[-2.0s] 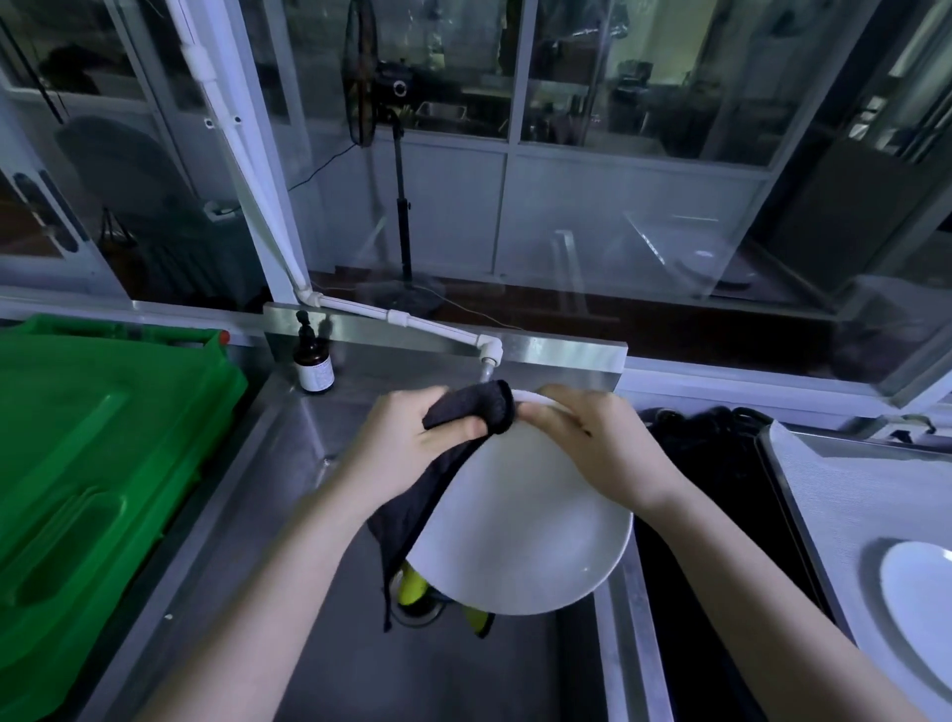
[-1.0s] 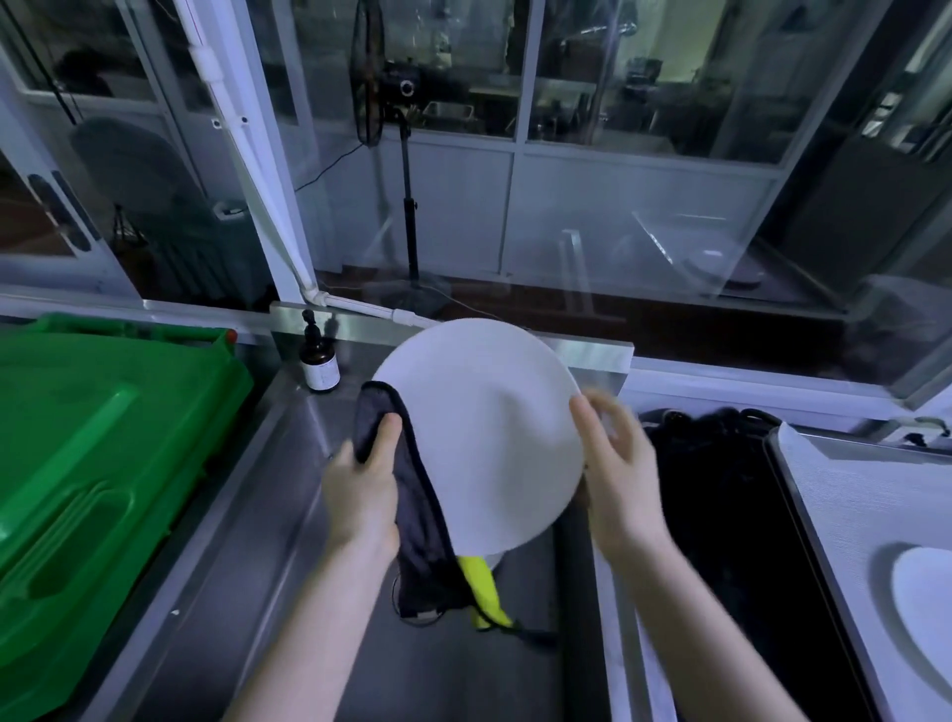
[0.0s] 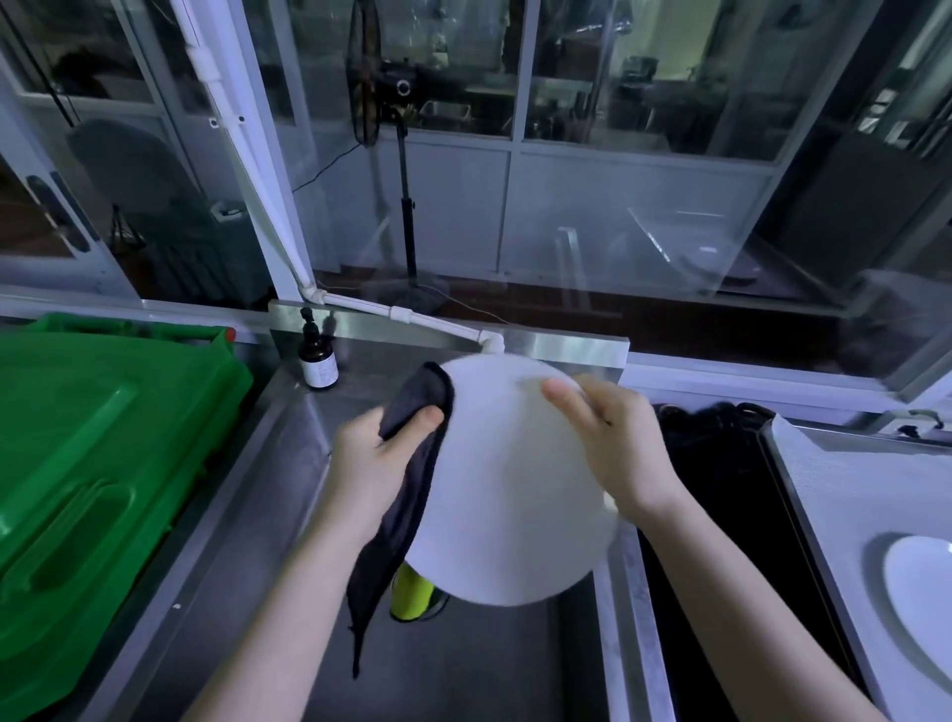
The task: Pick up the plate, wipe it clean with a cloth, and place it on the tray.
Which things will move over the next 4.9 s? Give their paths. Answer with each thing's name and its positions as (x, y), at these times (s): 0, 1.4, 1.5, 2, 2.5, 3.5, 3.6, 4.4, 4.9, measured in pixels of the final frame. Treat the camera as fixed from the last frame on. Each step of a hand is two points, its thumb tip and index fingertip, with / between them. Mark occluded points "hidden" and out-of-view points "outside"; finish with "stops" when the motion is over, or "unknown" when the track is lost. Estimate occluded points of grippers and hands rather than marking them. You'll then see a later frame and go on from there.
white round plate: (506, 479) (510, 473) (508, 485) (475, 451) (490, 447) (479, 445) (468, 433) (462, 462) (480, 465)
dark grey and yellow cloth: (399, 506) (410, 476) (401, 495) (429, 560) (402, 486) (444, 557) (447, 549) (424, 503) (408, 455)
left hand: (434, 412)/(422, 427) (444, 399)/(429, 418) (459, 407)/(441, 426) (394, 427)/(392, 441) (411, 407)/(413, 418) (400, 437)/(402, 456) (392, 425)/(391, 440) (417, 379)/(408, 367) (467, 383)/(454, 321)
right hand: (547, 379)/(590, 424) (530, 382)/(530, 395) (522, 394)/(523, 419) (550, 413)/(535, 440) (553, 372)/(540, 395) (543, 422)/(536, 414) (535, 435)/(564, 384) (460, 462)/(457, 496) (513, 411)/(486, 443)

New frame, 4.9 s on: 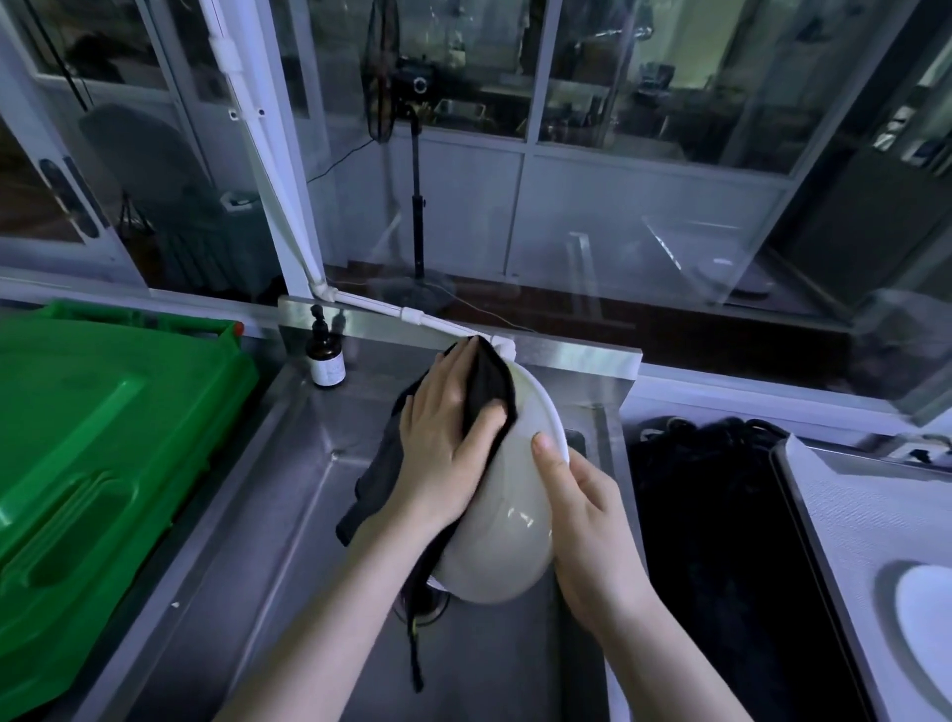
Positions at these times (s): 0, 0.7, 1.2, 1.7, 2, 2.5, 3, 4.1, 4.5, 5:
white round plate: (500, 484) (533, 475) (534, 456) (534, 465) (542, 440) (549, 516) (546, 465) (561, 489) (585, 459) (586, 485)
dark grey and yellow cloth: (424, 469) (446, 490) (473, 441) (476, 433) (468, 451) (449, 523) (484, 465) (457, 529) (442, 561) (469, 575)
left hand: (489, 398)/(475, 331) (468, 452)/(458, 387) (506, 455)/(500, 392) (521, 422)/(525, 356) (519, 495)/(530, 422) (552, 427)/(561, 374) (505, 499)/(516, 432) (524, 428)/(527, 363) (448, 416)/(449, 428) (557, 430)/(556, 446)
right hand: (539, 431)/(505, 459) (618, 428)/(570, 434) (602, 423)/(559, 427) (597, 424)/(548, 423) (623, 404)/(576, 405) (575, 449)/(534, 439) (635, 429)/(573, 424) (641, 445)/(589, 439) (681, 425)/(633, 429) (575, 546)/(569, 495)

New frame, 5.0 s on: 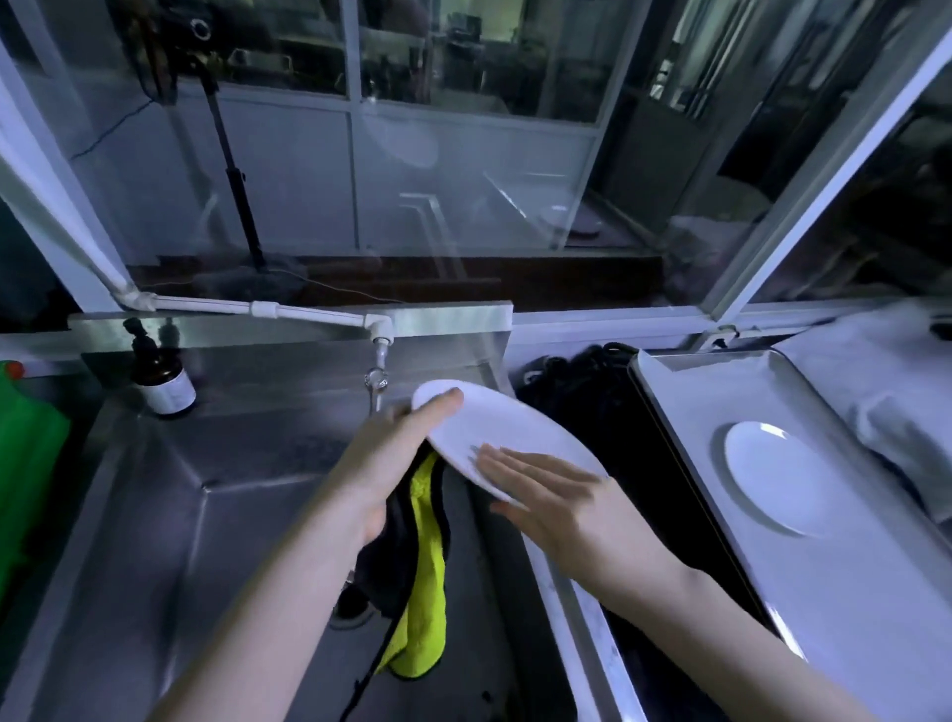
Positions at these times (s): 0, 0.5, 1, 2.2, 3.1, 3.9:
white round plate: (506, 444) (567, 453) (705, 476) (729, 492) (754, 472) (754, 472)
dark grey and yellow cloth: (406, 566) (513, 566) (690, 564) (708, 539) (634, 484) (340, 562)
left hand: (460, 396)/(461, 412) (535, 444)/(531, 420) (713, 466)/(730, 461) (726, 473)/(733, 444) (601, 398)/(579, 375) (335, 556)/(326, 557)
right hand: (501, 501)/(485, 455) (710, 469)/(719, 442) (855, 507)/(850, 492) (846, 510)/(855, 515) (653, 510)/(659, 508) (402, 502)/(401, 499)

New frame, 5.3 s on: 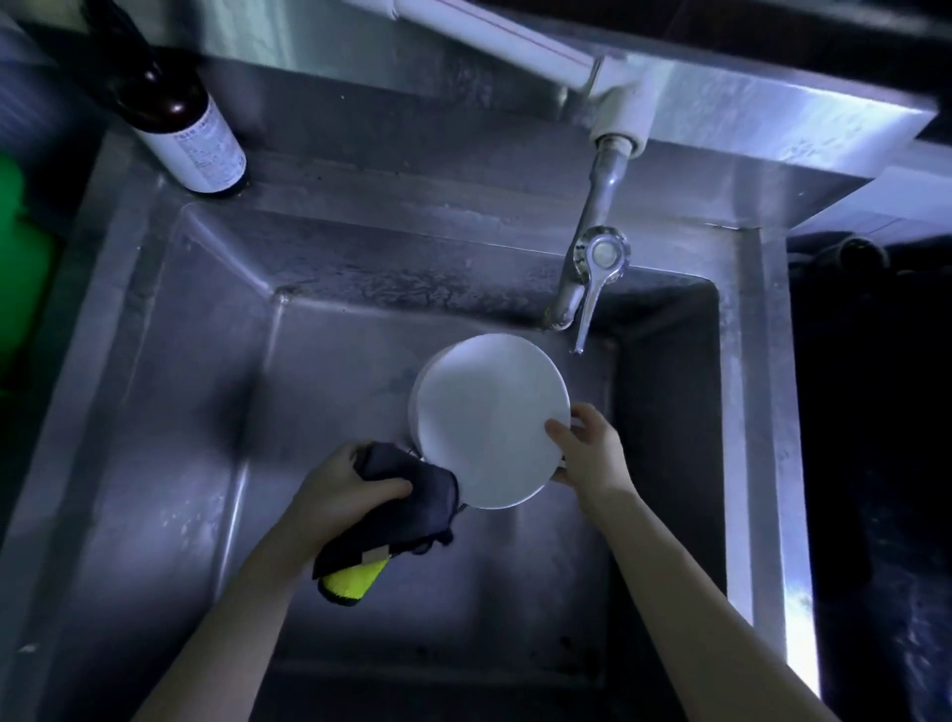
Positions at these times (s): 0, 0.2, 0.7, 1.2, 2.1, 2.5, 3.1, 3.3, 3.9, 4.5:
dark grey and yellow cloth: (390, 515) (328, 560) outside outside outside outside outside outside outside outside
white round plate: (492, 420) (511, 450) (644, 696) outside outside outside outside outside outside outside
left hand: (405, 489)/(400, 465) (342, 535)/(345, 487) outside outside outside outside outside unknown
right hand: (549, 426)/(549, 414) (569, 449)/(567, 436) (843, 710)/(740, 691) outside outside unknown

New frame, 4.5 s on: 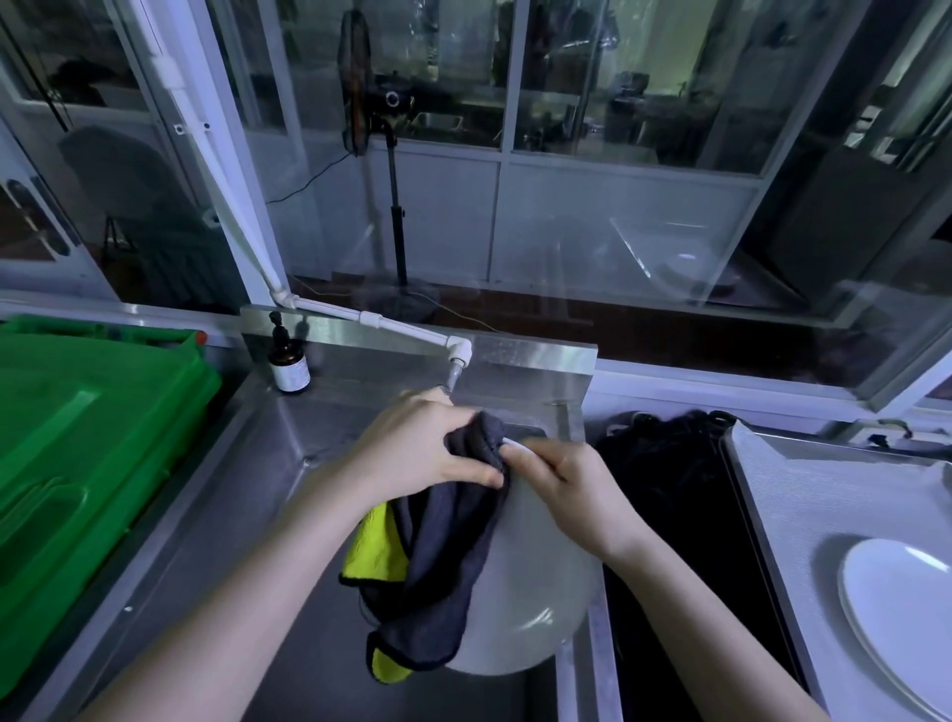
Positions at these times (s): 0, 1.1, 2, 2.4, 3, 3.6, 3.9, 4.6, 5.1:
dark grey and yellow cloth: (431, 543) (428, 572) (419, 541) (432, 533) (435, 563) (433, 565) (419, 555) (430, 553) (414, 558)
white round plate: (503, 554) (508, 565) (503, 507) (475, 455) (489, 501) (499, 520) (492, 493) (511, 518) (502, 548)
left hand: (503, 483)/(477, 448) (484, 485)/(458, 464) (445, 436)/(431, 424) (402, 431)/(398, 442) (420, 456)/(410, 467) (439, 460)/(423, 466) (429, 438)/(415, 451) (446, 453)/(431, 448) (473, 489)/(453, 470)
right hand: (499, 445)/(528, 489) (500, 442)/(550, 480) (529, 393)/(574, 436) (563, 402)/(560, 408) (553, 423)/(580, 479) (521, 422)/(580, 458) (550, 402)/(555, 450) (517, 423)/(561, 456) (482, 453)/(540, 476)

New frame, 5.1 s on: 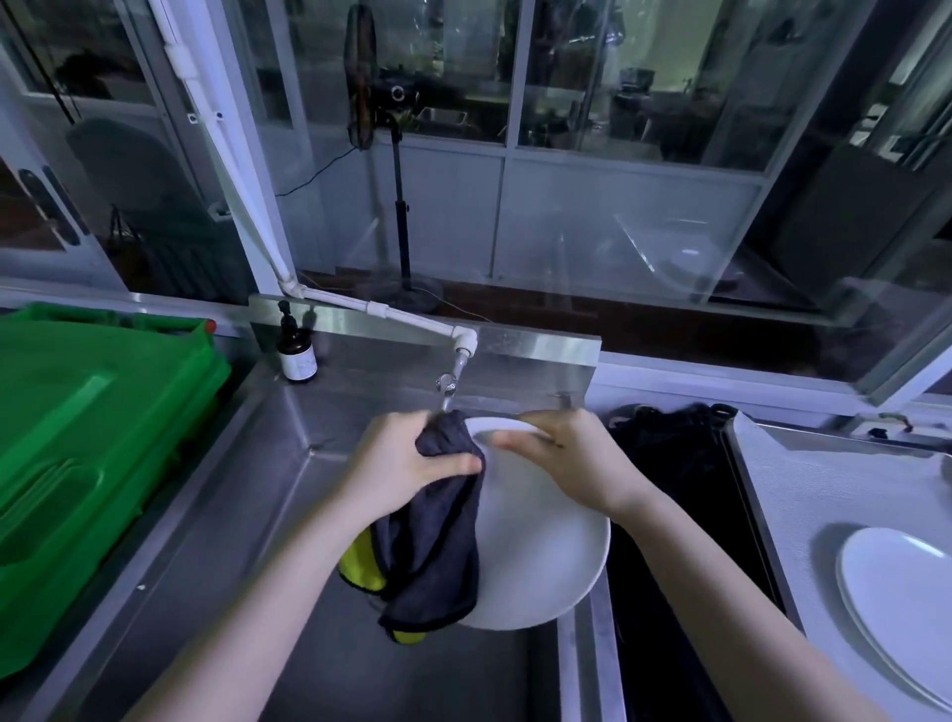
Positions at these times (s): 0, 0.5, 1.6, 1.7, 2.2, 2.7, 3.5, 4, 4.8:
dark grey and yellow cloth: (424, 533) (446, 551) (420, 539) (420, 542) (419, 547) (466, 548) (460, 532) (458, 568) (405, 523)
white round plate: (509, 524) (480, 482) (502, 526) (486, 503) (508, 535) (494, 473) (488, 465) (491, 467) (479, 460)
left hand: (481, 468)/(462, 449) (411, 445)/(406, 461) (463, 456)/(447, 452) (428, 442)/(416, 455) (481, 464)/(457, 454) (417, 438)/(417, 457) (413, 435)/(414, 454) (422, 456)/(420, 469) (391, 412)/(400, 427)
right hand: (491, 433)/(547, 455) (548, 431)/(547, 463) (497, 439)/(529, 472) (526, 426)/(532, 470) (497, 448)/(512, 460) (554, 439)/(542, 463) (548, 421)/(545, 440) (551, 420)/(541, 445) (516, 511)/(474, 484)

